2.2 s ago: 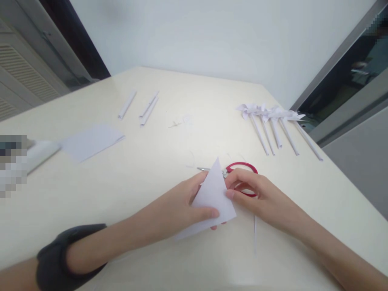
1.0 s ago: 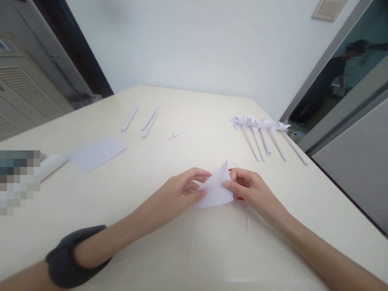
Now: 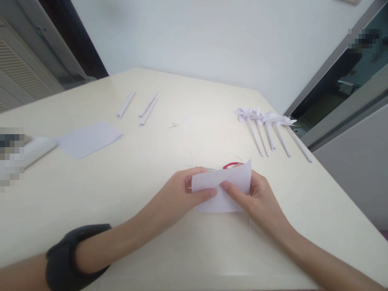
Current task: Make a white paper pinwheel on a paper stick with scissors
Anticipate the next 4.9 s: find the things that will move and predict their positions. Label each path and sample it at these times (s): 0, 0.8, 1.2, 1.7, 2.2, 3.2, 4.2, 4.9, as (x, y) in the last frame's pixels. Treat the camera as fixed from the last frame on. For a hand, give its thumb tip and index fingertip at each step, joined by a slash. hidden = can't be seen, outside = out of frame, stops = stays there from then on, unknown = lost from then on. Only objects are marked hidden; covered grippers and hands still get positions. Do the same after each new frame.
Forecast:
white square paper sheet with diagonal creases: (221, 188) (219, 194) (221, 195) (221, 198) (218, 199) (221, 188) (211, 189) (216, 179)
left hand: (220, 188)/(222, 182) (222, 188)/(214, 197) (222, 190)/(214, 199) (222, 192)/(222, 188) (220, 182)/(222, 180) (223, 196)/(228, 186) (229, 203)/(236, 191) (219, 188)/(228, 177)
right hand: (224, 182)/(223, 175) (229, 192)/(224, 191) (225, 189)/(225, 189) (222, 190)/(221, 188) (224, 193)/(220, 183) (231, 185)/(226, 181) (229, 189)/(212, 172) (224, 202)/(217, 164)

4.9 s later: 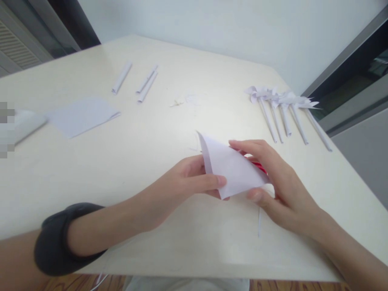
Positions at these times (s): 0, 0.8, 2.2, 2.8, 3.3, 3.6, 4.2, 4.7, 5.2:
white square paper sheet with diagonal creases: (229, 167) (232, 183) (238, 169) (236, 169) (240, 170) (244, 167) (245, 167) (243, 166) (241, 167)
left hand: (233, 178)/(243, 166) (233, 183)/(249, 181) (230, 198)/(243, 186) (233, 189)/(242, 186) (234, 183)/(235, 171) (233, 190)/(228, 194) (233, 192)/(227, 199) (231, 188)/(225, 197) (228, 186)/(218, 197)
right hand: (239, 196)/(231, 149) (226, 189)/(235, 185) (235, 177)/(243, 177) (235, 178)/(238, 176) (233, 184)/(235, 184) (234, 181)/(236, 181) (234, 181)/(238, 182) (234, 183)/(239, 184) (253, 161)/(260, 171)

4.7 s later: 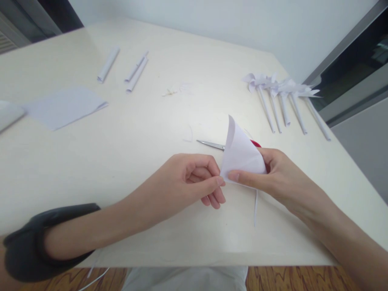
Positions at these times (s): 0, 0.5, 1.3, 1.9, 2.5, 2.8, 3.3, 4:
white square paper sheet with diagonal creases: (241, 157) (239, 158) (239, 161) (244, 170) (245, 180) (247, 189) (249, 197) (245, 184)
left hand: (228, 180)/(222, 190) (225, 178)/(215, 189) (224, 176)/(212, 186) (225, 187)/(216, 197) (222, 195)/(215, 203) (220, 200)/(215, 210) (222, 207)/(213, 214) (224, 199)/(213, 207)
right hand: (232, 174)/(236, 175) (252, 151)/(259, 161) (261, 141)/(262, 150) (257, 156)/(261, 162) (255, 157)/(266, 165) (251, 162)/(259, 168) (250, 156)/(254, 162) (270, 129)/(258, 151)

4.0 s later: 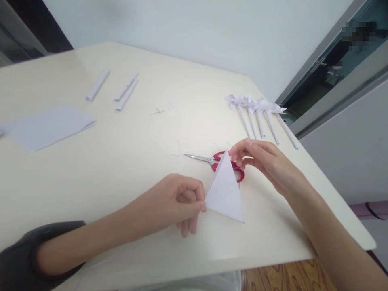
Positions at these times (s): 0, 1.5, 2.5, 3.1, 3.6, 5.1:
white square paper sheet with diagonal creases: (225, 192) (209, 150) (221, 180) (226, 174) (223, 173) (227, 179)
left hand: (208, 207)/(198, 215) (193, 171)/(189, 180) (204, 194)/(194, 201) (207, 196)/(201, 200) (205, 189)/(200, 200) (207, 194)/(202, 205)
right hand: (240, 146)/(234, 163) (231, 163)/(243, 184) (227, 172)/(234, 181) (228, 171)/(239, 179) (223, 178)/(223, 178) (216, 185)/(213, 184)

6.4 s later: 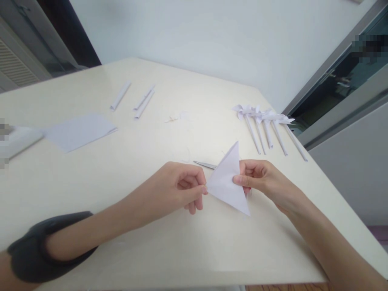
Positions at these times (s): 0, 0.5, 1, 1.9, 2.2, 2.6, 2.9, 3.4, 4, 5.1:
white square paper sheet with diagonal creases: (230, 182) (232, 199) (230, 193) (230, 201) (229, 202) (230, 206) (228, 210) (231, 183) (226, 164) (208, 163)
left hand: (206, 189)/(203, 198) (211, 203)/(205, 212) (210, 198)/(205, 207) (204, 204)/(203, 211) (203, 204)/(201, 212) (202, 208)/(200, 216) (204, 211)/(200, 218) (208, 190)/(202, 195) (206, 175)/(199, 183) (211, 180)/(206, 191)
right hand: (233, 179)/(249, 186) (230, 180)/(229, 182) (231, 179)/(230, 181) (229, 178)/(236, 188) (229, 176)/(232, 184) (232, 172)/(241, 185) (235, 169)/(241, 181) (231, 179)/(230, 192) (232, 176)/(246, 199) (232, 177)/(248, 199)

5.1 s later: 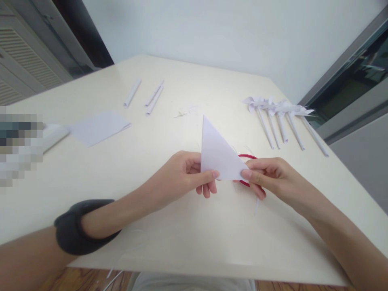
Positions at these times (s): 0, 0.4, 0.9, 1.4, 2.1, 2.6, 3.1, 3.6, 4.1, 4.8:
white square paper sheet with diagonal creases: (218, 157) (217, 161) (210, 169) (225, 211) (228, 197) (223, 188) (223, 186) (230, 162) (223, 161) (229, 170)
left hand: (221, 174)/(217, 185) (223, 180)/(221, 192) (224, 174)/(228, 177) (222, 213)/(220, 229) (225, 186)/(225, 198) (224, 184)/(218, 182) (226, 179)/(221, 178) (229, 194)/(229, 199) (225, 181)/(220, 195) (222, 188)/(222, 204)
right hand: (243, 172)/(261, 194) (245, 172)/(264, 196) (242, 176)/(250, 193) (229, 192)/(232, 198) (231, 189)/(237, 192) (231, 186)/(238, 193) (236, 192)/(241, 208) (246, 176)/(247, 196) (232, 189)/(233, 209) (231, 199)/(229, 209)

